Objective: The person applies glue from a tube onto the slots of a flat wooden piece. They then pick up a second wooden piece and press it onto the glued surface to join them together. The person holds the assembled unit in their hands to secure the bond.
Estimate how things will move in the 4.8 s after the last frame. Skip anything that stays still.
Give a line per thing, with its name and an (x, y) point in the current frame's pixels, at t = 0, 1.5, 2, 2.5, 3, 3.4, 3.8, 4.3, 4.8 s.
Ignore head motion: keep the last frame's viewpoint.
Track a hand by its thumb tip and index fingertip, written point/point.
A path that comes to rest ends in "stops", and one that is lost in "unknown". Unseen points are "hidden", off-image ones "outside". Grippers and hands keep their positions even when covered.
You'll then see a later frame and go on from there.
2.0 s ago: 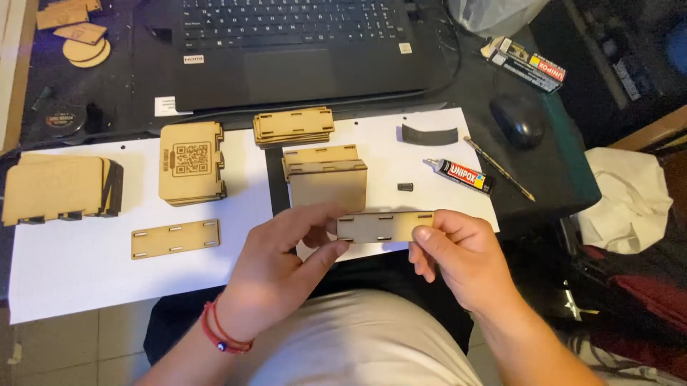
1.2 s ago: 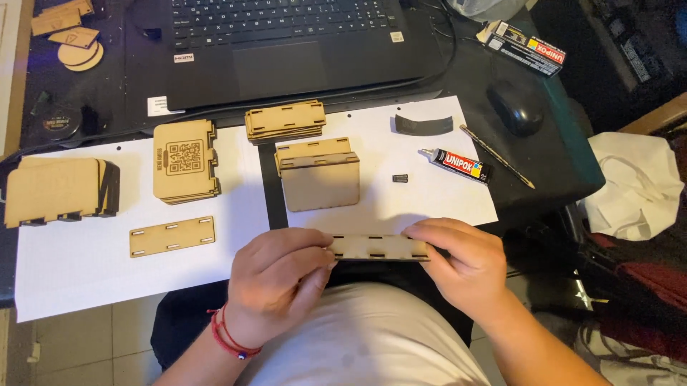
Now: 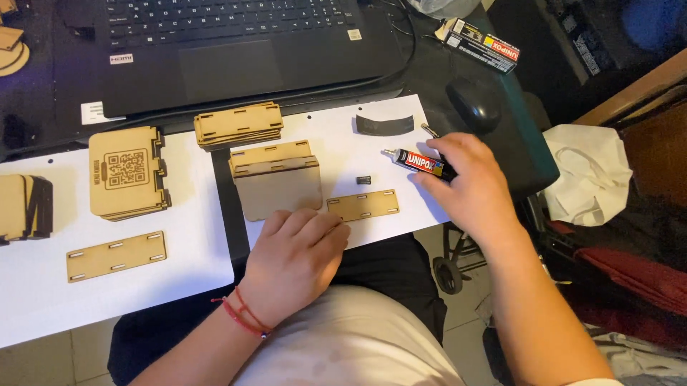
black Unipox glue tube: (423, 163) (410, 197) (433, 190) (424, 196) (436, 194) (437, 195) (430, 193) (418, 191) (414, 188)
left hand: (339, 236)/(345, 234) (337, 225)/(335, 222) (337, 227)/(333, 227) (340, 227)/(335, 227) (339, 226)/(334, 228) (339, 227)/(333, 228) (338, 224)/(334, 227) (334, 225)/(330, 232) (335, 226)/(329, 233)
right hand: (416, 176)/(427, 145) (398, 194)/(398, 184) (411, 194)/(412, 194) (404, 198)/(402, 196) (417, 198)/(415, 196) (418, 198)/(415, 196) (409, 196)/(407, 197) (398, 200)/(397, 199) (391, 193)/(392, 190)

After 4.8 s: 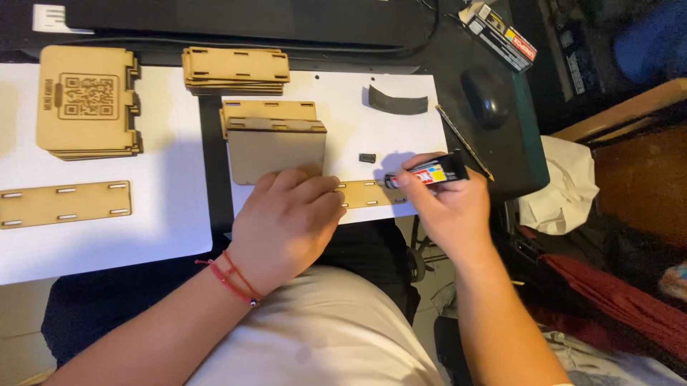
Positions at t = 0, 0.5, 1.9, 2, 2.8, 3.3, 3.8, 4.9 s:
black Unipox glue tube: (427, 174) (433, 178) (448, 195) (440, 196) (444, 198) (461, 195) (430, 188) (400, 172)
right hand: (402, 176)/(404, 172) (411, 178)/(411, 177) (423, 194)/(425, 193) (415, 196)/(417, 194) (421, 196)/(422, 192) (438, 192)/(442, 192) (409, 187)/(410, 185) (377, 171)/(382, 165)

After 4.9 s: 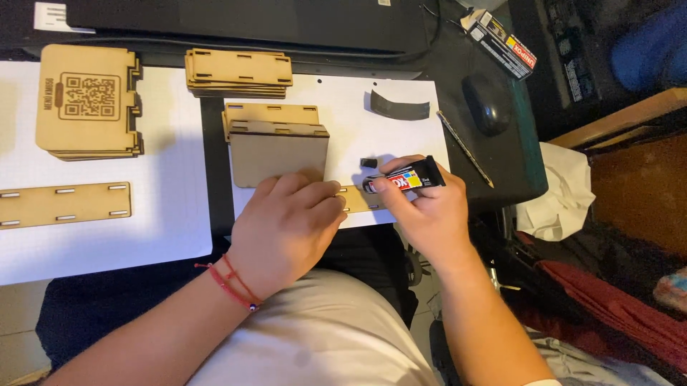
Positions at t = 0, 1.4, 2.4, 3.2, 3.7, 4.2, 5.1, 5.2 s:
black Unipox glue tube: (404, 179) (403, 185) (386, 177) (391, 176) (384, 191) (385, 190) (429, 194) (432, 196)
left hand: (341, 208)/(335, 213) (341, 206)/(333, 216) (333, 206)/(322, 225) (329, 210)/(315, 229) (327, 206)/(315, 225) (324, 206)/(313, 222) (337, 224)/(346, 189) (338, 223)/(347, 188)
right hand: (380, 178)/(386, 172) (377, 184)/(383, 182) (364, 179)/(367, 175) (366, 177)/(369, 175) (359, 194)/(364, 187) (359, 192)/(363, 186) (404, 190)/(407, 186) (410, 191)/(413, 189)

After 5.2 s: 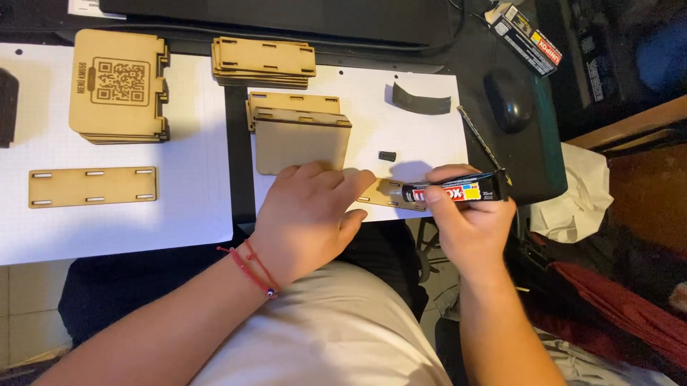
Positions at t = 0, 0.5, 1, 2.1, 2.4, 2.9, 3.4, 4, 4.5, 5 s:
black Unipox glue tube: (454, 191) (487, 199) (414, 211) (423, 209) (434, 207) (439, 208) (445, 207) (438, 206) (455, 195) (454, 190)
left hand: (356, 215)/(367, 180) (348, 217)/(373, 192) (336, 220)/(352, 207) (336, 216)/(354, 206) (335, 219)/(354, 206) (336, 217)/(354, 204) (336, 217)/(355, 204) stops
right hand: (432, 184)/(434, 182) (475, 196)/(464, 188) (386, 212)/(397, 194) (397, 206)/(407, 195) (409, 205)/(417, 196) (415, 205)/(422, 198) (420, 206)/(429, 198) (411, 205)/(419, 198) (434, 189)/(435, 188) (428, 187)/(436, 182)

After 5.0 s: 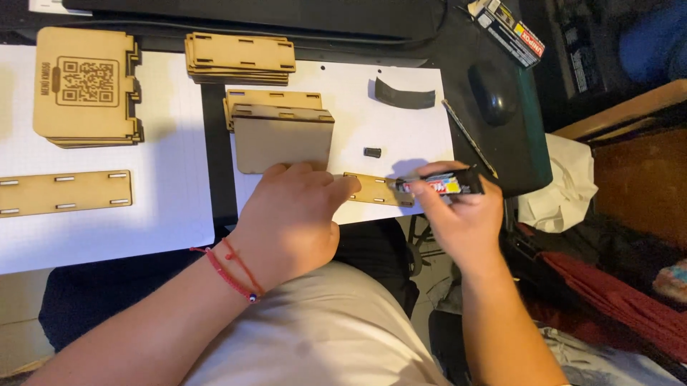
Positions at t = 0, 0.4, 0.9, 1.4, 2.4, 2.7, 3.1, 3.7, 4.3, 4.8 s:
black Unipox glue tube: (438, 186) (427, 192) (422, 192) (428, 185) (420, 185) (424, 176) (403, 174) (411, 186) (402, 182) (399, 178)
left hand: (318, 218)/(343, 198) (318, 218)/(342, 197) (317, 218)/(343, 197) (319, 217)/(343, 197) (318, 219)/(344, 199) (313, 218)/(342, 184) (315, 215)/(345, 191) (312, 212)/(338, 184) (311, 210)/(333, 190) (311, 210)/(333, 191)
right hand: (412, 183)/(419, 178) (400, 193)/(408, 186) (396, 193)/(399, 189) (402, 185)/(404, 184) (394, 187)/(399, 181) (400, 177)/(404, 171) (377, 173)/(383, 167) (387, 188)/(389, 182) (377, 184)/(380, 178) (371, 181)/(376, 175)

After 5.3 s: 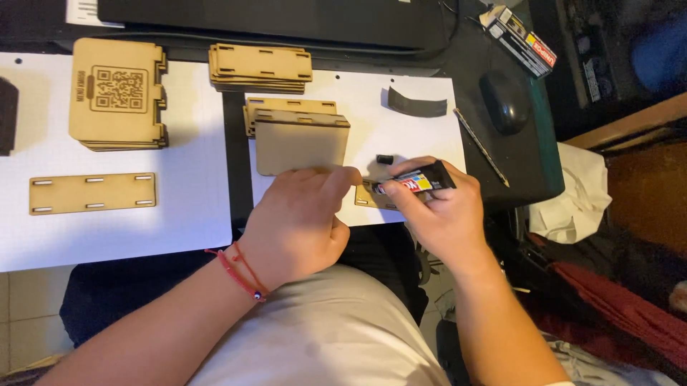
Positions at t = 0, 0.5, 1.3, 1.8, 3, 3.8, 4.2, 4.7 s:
flat slotted wooden strip: (389, 195) (388, 195) (390, 195) (388, 195) (397, 186) stops
black Unipox glue tube: (414, 181) (425, 190) (430, 185) (429, 187) (455, 199) (475, 199) (462, 196) (472, 187)
left hand: (327, 216)/(345, 202) (323, 216)/(344, 197) (326, 214)/(347, 199) (330, 214)/(345, 200) (345, 206)/(360, 180) (368, 198)/(356, 179) stops
right hand: (390, 181)/(392, 175) (398, 190)/(404, 184) (406, 186)/(410, 180) (407, 186)/(410, 182) (430, 197)/(436, 188) (452, 195)/(457, 188) (435, 194)/(445, 185) (447, 184)/(454, 174)

